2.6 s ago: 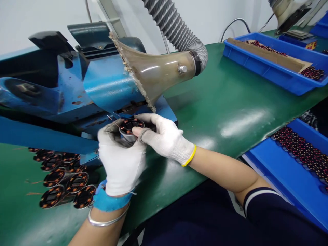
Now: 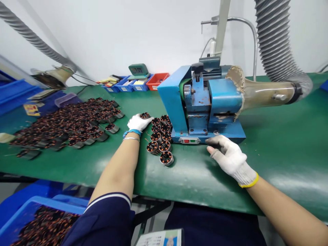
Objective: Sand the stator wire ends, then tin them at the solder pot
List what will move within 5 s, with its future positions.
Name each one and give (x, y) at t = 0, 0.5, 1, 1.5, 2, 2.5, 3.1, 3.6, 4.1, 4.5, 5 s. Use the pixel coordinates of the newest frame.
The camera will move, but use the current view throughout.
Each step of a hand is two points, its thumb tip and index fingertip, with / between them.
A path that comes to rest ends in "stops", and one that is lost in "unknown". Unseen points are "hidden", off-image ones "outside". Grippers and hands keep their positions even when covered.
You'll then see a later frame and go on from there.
copper-wound stator: (148, 117) (140, 115) (215, 129) (221, 122) (216, 139) (208, 140) (217, 125) (220, 121) (217, 136) (214, 140) (207, 137)
right hand: (208, 147)/(206, 144) (200, 156)/(200, 143) (205, 135)/(213, 122) (215, 122)/(215, 121) (216, 153)/(215, 133) (239, 118)/(231, 125) (212, 126)/(215, 121) (219, 122)/(219, 119) (215, 145)/(220, 128) (237, 129)/(228, 135) (234, 123)/(235, 130)

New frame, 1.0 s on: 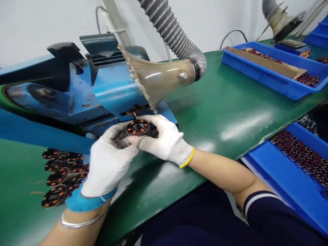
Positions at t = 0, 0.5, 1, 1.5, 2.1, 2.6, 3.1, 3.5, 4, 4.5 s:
copper-wound stator: (138, 128) (135, 119) (133, 143) (129, 146) (134, 123) (135, 118) (135, 137) (132, 145) (131, 143) (136, 140)
left hand: (143, 139)/(132, 124) (140, 128)/(131, 116) (144, 151)/(127, 136) (145, 145)/(118, 140) (148, 124)/(126, 120) (147, 122)/(127, 121) (155, 135)/(123, 135) (152, 139)/(122, 139) (147, 144)/(124, 132) (150, 145)/(128, 126)
right hand: (120, 144)/(134, 120) (109, 126)/(127, 121) (127, 165)/(122, 138) (151, 108)/(153, 116) (116, 131)/(130, 120) (123, 122)/(132, 116) (130, 152)/(138, 126) (146, 123)/(149, 131) (154, 114)/(158, 121) (137, 125)/(146, 121)

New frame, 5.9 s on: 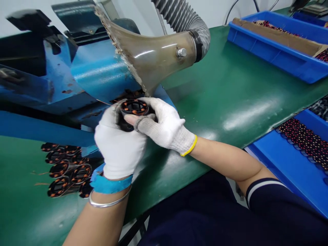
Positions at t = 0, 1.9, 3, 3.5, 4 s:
copper-wound stator: (59, 187) hidden (133, 124) (130, 132) (127, 129)
right hand: (119, 124)/(127, 106) (116, 187)/(113, 142) (115, 138)/(125, 113) (138, 136)/(129, 118) (148, 125)/(135, 112)

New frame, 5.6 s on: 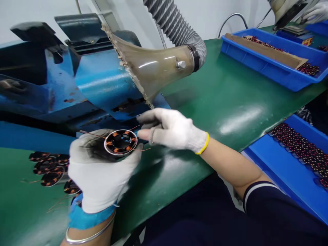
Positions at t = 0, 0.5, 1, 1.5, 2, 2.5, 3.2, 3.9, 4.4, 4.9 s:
copper-wound stator: (121, 143) (122, 144) (134, 144) (124, 142) (130, 122) (129, 116) (131, 123) (126, 121) (137, 146) (140, 149)
left hand: (141, 139)/(113, 138) (142, 140)/(112, 148) (149, 141)/(127, 148) (146, 134)/(118, 135) (146, 129)/(125, 116) (146, 119)/(123, 115) (149, 127)/(126, 123) (142, 127)/(127, 116) (146, 145)/(130, 134) (138, 153)/(135, 141)
right hand: (135, 135)/(138, 122) (125, 137)/(134, 131) (131, 123)/(144, 121) (139, 116)/(147, 112) (121, 135)/(125, 116) (120, 121)/(126, 111) (127, 132)/(128, 115) (114, 132)/(127, 113) (128, 140)/(132, 129) (132, 124)/(143, 126)

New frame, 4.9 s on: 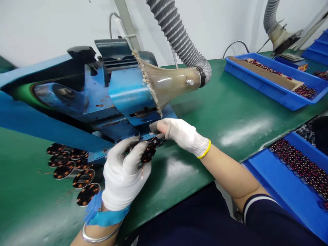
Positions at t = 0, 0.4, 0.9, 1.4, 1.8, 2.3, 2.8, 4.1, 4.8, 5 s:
copper-wound stator: (148, 152) (134, 151) (138, 143) (137, 123) (140, 124) (71, 184) outside hidden hidden hidden
copper-wound stator: (88, 195) (88, 195) (88, 195) (88, 195) (88, 195) (88, 195) (88, 195) (142, 147) (150, 123) (147, 120)
left hand: (144, 155)/(144, 144) (146, 146)/(127, 140) (151, 147)/(137, 131) (145, 123)/(140, 128) (149, 126)/(142, 126) (49, 195)/(79, 171) outside (99, 144)/(99, 154) (159, 136)/(146, 124) (153, 130)/(143, 122)
right hand: (145, 129)/(152, 131) (153, 129)/(161, 130) (134, 147)/(146, 130) (122, 124)/(132, 126) (133, 127)/(135, 122) (129, 175)/(130, 148) (131, 165)/(134, 148) (142, 159)/(136, 135) (133, 135)/(152, 114) (131, 129)/(150, 112)

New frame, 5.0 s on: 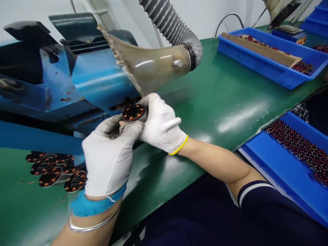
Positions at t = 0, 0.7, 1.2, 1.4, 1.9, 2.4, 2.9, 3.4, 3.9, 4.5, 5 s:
copper-wound stator: (134, 113) (142, 136) (135, 138) (133, 140) (129, 128) (124, 117) (134, 138) (127, 127) (122, 116) (116, 155) (23, 226)
left hand: (141, 124)/(130, 116) (153, 143)/(133, 119) (149, 140)/(132, 124) (150, 137)/(127, 131) (143, 128)/(126, 117) (139, 115)/(125, 112) (153, 136)/(127, 131) (142, 129)/(120, 122) (135, 113)/(116, 119) (139, 154)/(102, 151) (42, 219)/(14, 226)
right hand: (117, 125)/(137, 104) (125, 153)/(133, 128) (132, 125)/(135, 126) (138, 109)/(148, 117) (116, 134)/(126, 119) (117, 118)/(123, 108) (128, 132)/(137, 129) (114, 139)/(127, 121) (114, 117)/(120, 112) (116, 170)/(115, 145) (120, 179)/(116, 161)

